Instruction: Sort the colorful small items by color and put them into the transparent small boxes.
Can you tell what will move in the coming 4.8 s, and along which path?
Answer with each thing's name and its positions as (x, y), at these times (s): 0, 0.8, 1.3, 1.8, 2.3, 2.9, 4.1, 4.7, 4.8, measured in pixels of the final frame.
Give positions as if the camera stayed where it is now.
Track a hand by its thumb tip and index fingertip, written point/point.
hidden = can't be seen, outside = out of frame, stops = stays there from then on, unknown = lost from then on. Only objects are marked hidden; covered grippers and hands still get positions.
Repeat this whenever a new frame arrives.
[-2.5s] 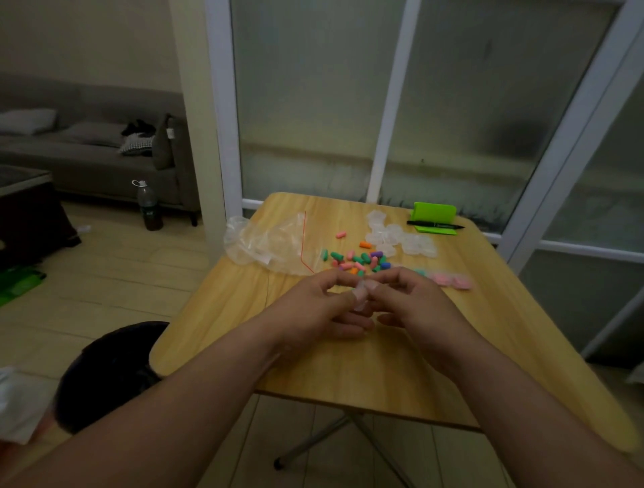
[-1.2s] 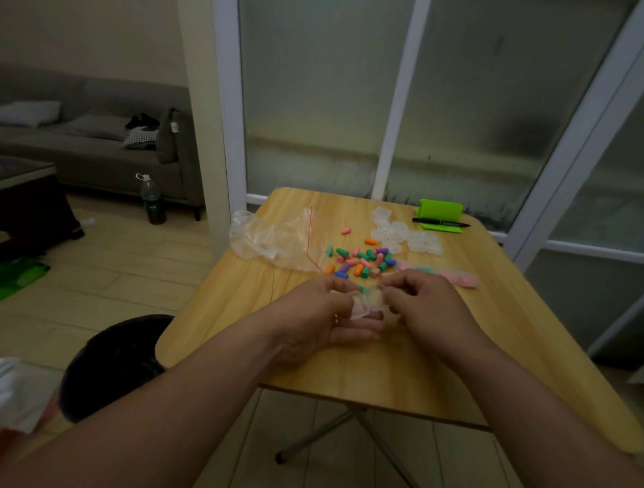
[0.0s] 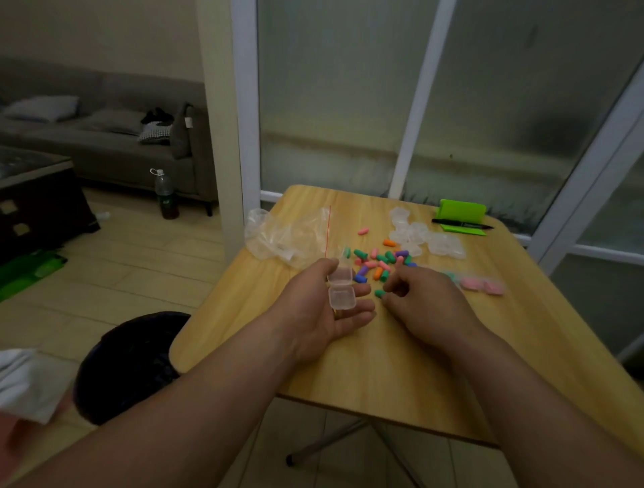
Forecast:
small clear plastic box: (342, 296) (353, 299) (342, 297) (340, 295) (341, 295) (354, 301) (360, 304) (370, 303) (373, 306)
green earplug: (379, 294) (353, 307) (342, 303) (340, 301) (341, 302) (354, 308) (359, 311) (368, 308) (371, 311)
green earplug: hidden hidden (403, 270) hidden hidden (351, 291) (360, 302) (369, 302) (373, 305)
left hand: (337, 263)/(359, 278) (345, 266)/(374, 281) (333, 261)/(363, 278) (329, 261)/(360, 279) (331, 261)/(361, 278) (354, 271)/(378, 274) (355, 259)/(382, 281) (353, 253)/(390, 286) (357, 256)/(395, 290)
right hand: (383, 295)/(385, 288) (361, 309)/(360, 304) (412, 266)/(403, 259) (382, 273)/(385, 273) (386, 277)/(382, 275) (361, 289)/(351, 280) (386, 259)/(372, 259) (367, 316)/(365, 298) (370, 322)/(373, 303)

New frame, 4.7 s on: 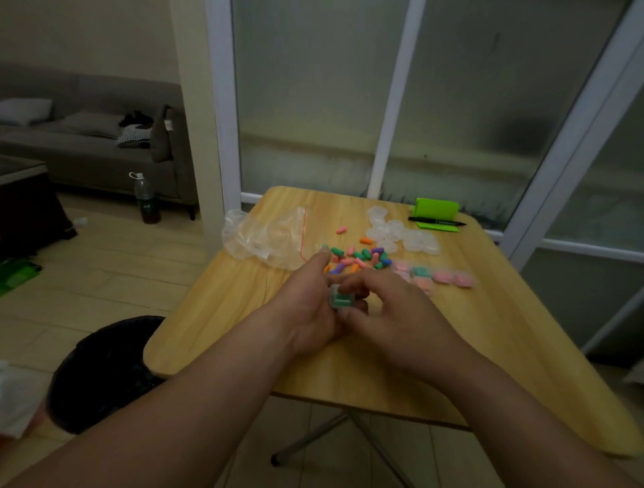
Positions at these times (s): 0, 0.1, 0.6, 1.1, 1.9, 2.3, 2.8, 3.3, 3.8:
small clear plastic box: (342, 297) (345, 300) (368, 295) (399, 295) (456, 292) (448, 290) stops
green earplug: (342, 303) (344, 306) (366, 301) (404, 298) (456, 294) (448, 292) stops
green earplug: (343, 297) (346, 300) hidden hidden (456, 290) (448, 288) stops
small clear plastic box: hidden hidden hidden hidden (390, 246) (390, 246) (390, 246) (388, 244) (402, 226)
left hand: (327, 250)/(365, 281) (332, 253)/(369, 285) (374, 292)/(380, 289) (405, 293)/(413, 285) (387, 260)/(393, 258) (383, 261)/(390, 258) (347, 226)/(368, 237) (346, 225)/(363, 234) (365, 247)/(374, 248)
right hand: (340, 310)/(338, 292) (343, 316)/(346, 297) (375, 305)/(385, 257) (402, 310)/(415, 287) (451, 293)/(465, 288) (440, 292)/(455, 288) (424, 242)/(417, 231) (391, 254)/(381, 238) (399, 233)/(401, 218)

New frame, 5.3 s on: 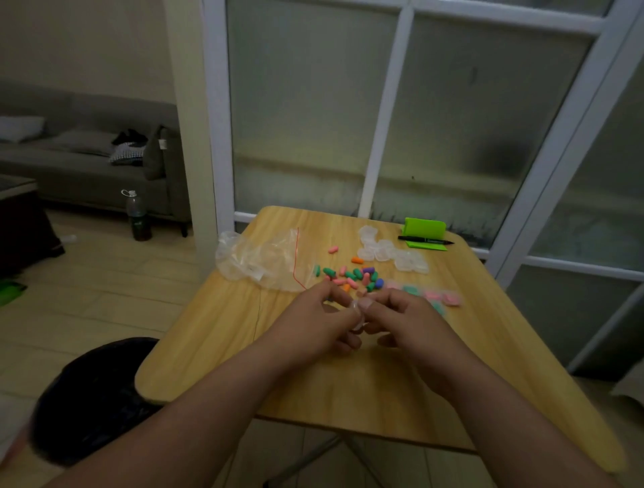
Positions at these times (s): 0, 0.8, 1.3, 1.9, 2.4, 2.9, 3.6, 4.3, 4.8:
small clear plastic box: (357, 313) (356, 330) (355, 329) (354, 328) (357, 330) (358, 327) (332, 335) (301, 307) (304, 310)
left hand: (363, 309)/(352, 305) (359, 330)/(359, 325) (361, 330)/(358, 324) (353, 333)/(356, 327) (342, 325)/(355, 317) (358, 347)/(363, 329) (340, 346)/(358, 327) (296, 264)/(326, 289) (298, 269)/(327, 294)
right hand: (361, 300)/(357, 307) (352, 320)/(357, 328) (352, 316)/(356, 327) (352, 315)/(355, 326) (365, 315)/(362, 319) (375, 303)/(369, 303) (334, 302)/(333, 304) (365, 282)/(358, 276) (357, 286)/(356, 284)

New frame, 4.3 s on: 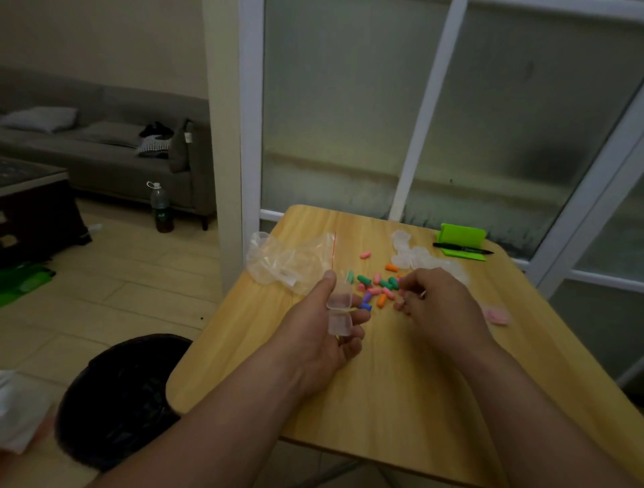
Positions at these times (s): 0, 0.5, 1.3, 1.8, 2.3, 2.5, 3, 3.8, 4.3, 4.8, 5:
small clear plastic box: (340, 320) (342, 323) (356, 319) (357, 323) (356, 322) (360, 322) (366, 322) (373, 326) (379, 321) (425, 327) (452, 326)
peach earplug: (399, 303) hidden hidden (355, 329) (355, 329) (358, 328) (363, 330) (370, 331) hidden hidden hidden
peach earplug: (414, 310) (414, 310) (414, 310) (414, 310) (399, 282) (393, 270) (385, 291) (372, 325) hidden hidden hidden
left hand: (335, 272)/(365, 301) (337, 277)/(367, 306) (351, 275)/(387, 298) (354, 274)/(384, 303) (350, 273)/(382, 300) (353, 272)/(384, 299) (362, 278)/(397, 299) (372, 282)/(400, 299) (387, 304)/(404, 302) (425, 314)/(442, 316) (452, 320)/(468, 319)
right hand: (405, 293)/(397, 286) (394, 296)/(392, 295) (354, 328)/(351, 323) (422, 305)/(412, 296) (400, 287)/(399, 283) (400, 274)/(390, 260) (371, 309)/(376, 307) (387, 296)/(375, 282) (374, 329)/(385, 311) (419, 338)/(423, 311) (448, 339)/(448, 314)

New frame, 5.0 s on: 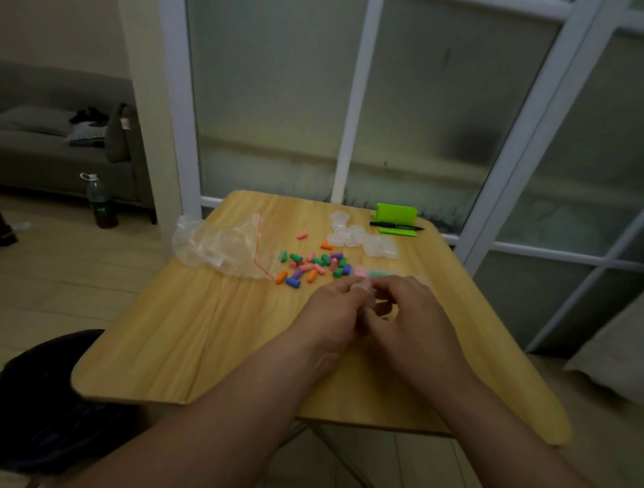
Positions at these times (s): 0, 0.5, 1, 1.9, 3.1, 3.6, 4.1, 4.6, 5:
small clear plastic box: (365, 292) (431, 302) (422, 297) stops
small clear plastic box: (372, 249) (372, 249) (372, 249) (375, 247) (315, 283) (314, 292) (311, 294) (312, 291) (316, 291)
left hand: (368, 287)/(384, 285) (366, 265)/(371, 268) (339, 255)/(341, 250) (296, 222)/(316, 231) (320, 280)/(330, 268) (324, 294)/(312, 282) (322, 307)/(310, 287) (317, 297)/(311, 280) (306, 292)/(308, 285)
right hand: (361, 304)/(363, 281) (431, 299)/(441, 300) (418, 293)/(429, 289) (373, 241)/(387, 239) (326, 278)/(320, 273) (319, 283)/(309, 291) (312, 296)/(310, 284) (320, 297)/(318, 288) (311, 290)/(313, 274)

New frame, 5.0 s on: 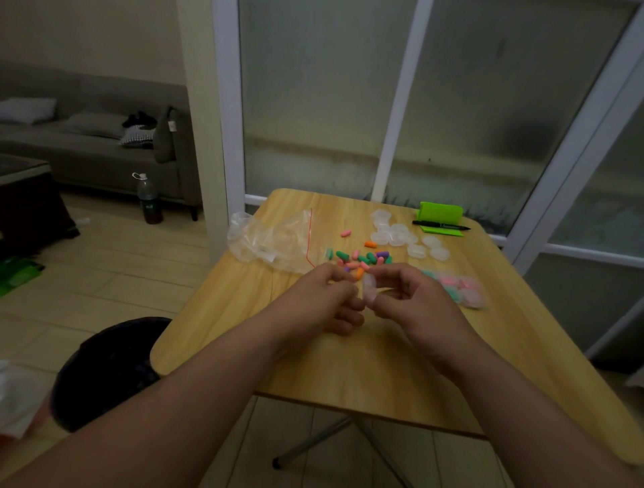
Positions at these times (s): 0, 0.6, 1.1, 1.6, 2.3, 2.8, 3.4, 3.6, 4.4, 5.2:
small clear plastic box: (369, 289) (367, 291) (366, 295) (361, 305) (338, 305) (320, 295) (322, 296) (322, 293) (317, 292) (292, 288)
orange earplug: (358, 274) (358, 274) (358, 274) (358, 274) hidden hidden (362, 275) (353, 261) (314, 297) (294, 294)
left hand: (359, 289)/(359, 282) (369, 300)/(371, 273) (373, 300)/(372, 282) (354, 304)/(357, 291) (356, 288)/(364, 299) (317, 267)/(341, 283) (318, 268)/(340, 284) (326, 270)/(344, 278) (312, 256)/(340, 267) (285, 253)/(313, 262)
right hand: (364, 288)/(366, 272) (377, 279)/(367, 284) (369, 285)/(368, 289) (371, 295)/(368, 294) (350, 274)/(339, 279) (361, 272)/(355, 268) (371, 277)/(363, 268) (362, 266)/(356, 254) (327, 288)/(318, 279) (329, 269)/(332, 261)

